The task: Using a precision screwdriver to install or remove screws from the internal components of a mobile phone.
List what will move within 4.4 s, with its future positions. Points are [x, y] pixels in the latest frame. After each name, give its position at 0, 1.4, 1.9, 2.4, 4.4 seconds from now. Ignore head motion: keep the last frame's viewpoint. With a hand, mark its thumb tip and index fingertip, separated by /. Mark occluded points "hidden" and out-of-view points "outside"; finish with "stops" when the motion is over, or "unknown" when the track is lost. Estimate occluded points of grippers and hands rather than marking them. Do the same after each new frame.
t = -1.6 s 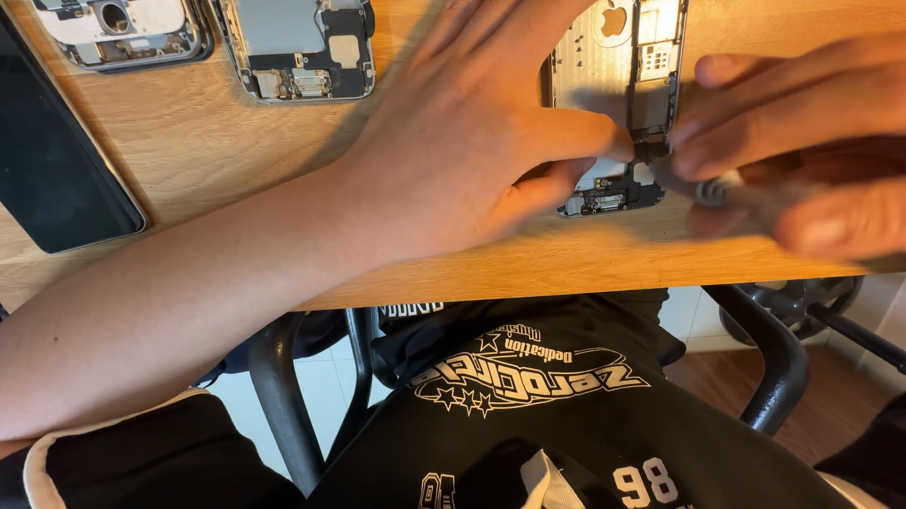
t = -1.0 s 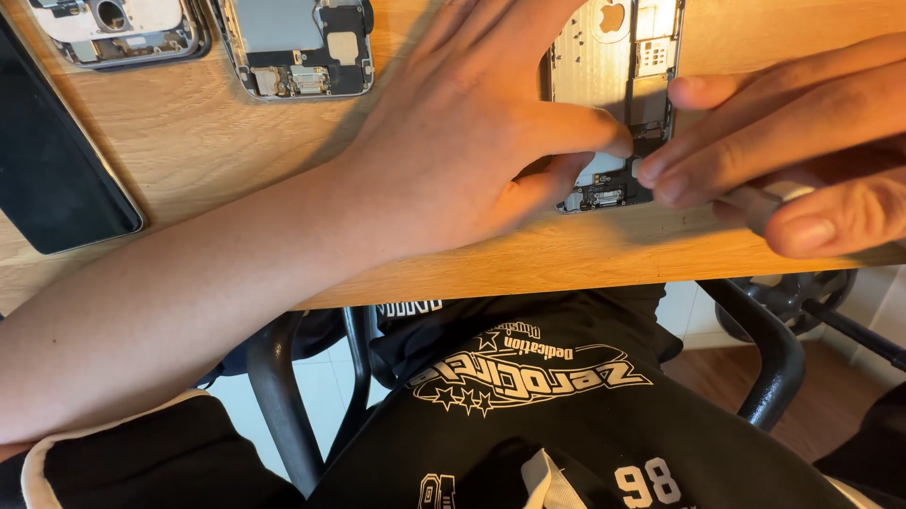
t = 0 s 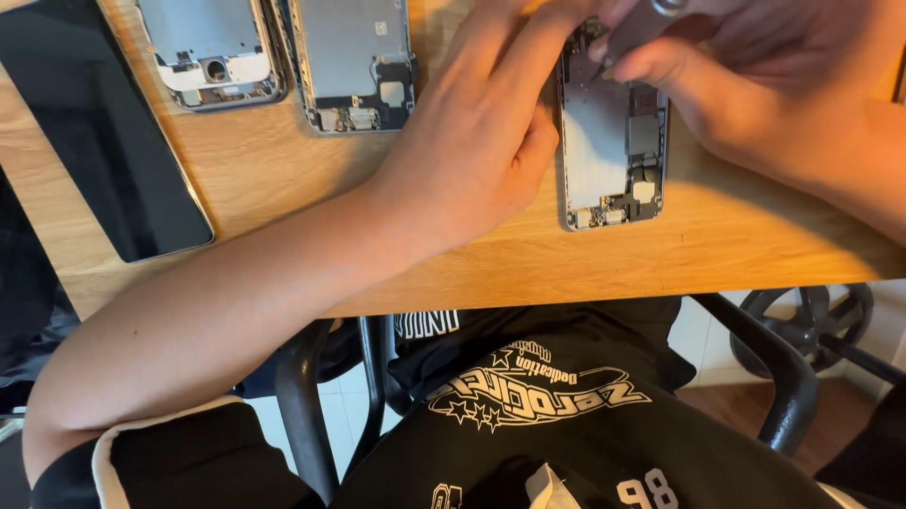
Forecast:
silver precision screwdriver: [654, 14] [708, 11] [710, 17] [714, 36] hidden
left hand: [520, 105]/outside [606, 116]/[604, 113] [603, 117]/[605, 121] [603, 155]/[622, 71] [602, 258]/[654, 65]
right hand: [622, 60]/[623, 48] [650, 50]/[656, 42] [648, 65]/[655, 44] [642, 74]/[660, 52] unknown

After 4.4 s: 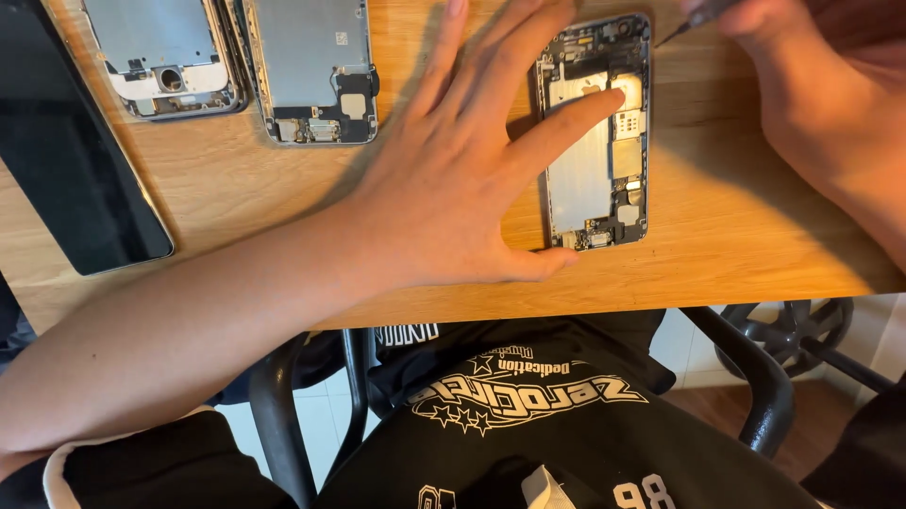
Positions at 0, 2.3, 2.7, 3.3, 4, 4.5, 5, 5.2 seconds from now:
silver precision screwdriver: hidden [698, 14] [649, 73] [715, 72] [722, 71] [722, 85] [720, 111] [707, 118]
left hand: [577, 274]/[625, 83] [588, 266]/[577, 28] [588, 258]/[566, 27] [588, 163]/[588, 134] [595, 145]/[587, 141] [598, 153]/[591, 144] [586, 288]/[632, 82] [573, 274]/[627, 95]

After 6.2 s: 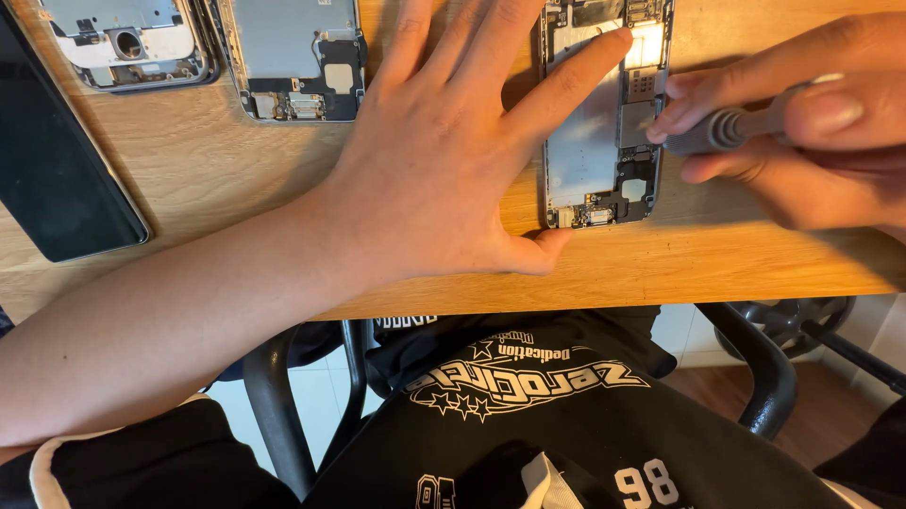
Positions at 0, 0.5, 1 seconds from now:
silver precision screwdriver: [728, 129] [740, 152] [742, 156]
right hand: [712, 157]/[679, 151] [813, 178]/[711, 117] [781, 204]/[799, 175]

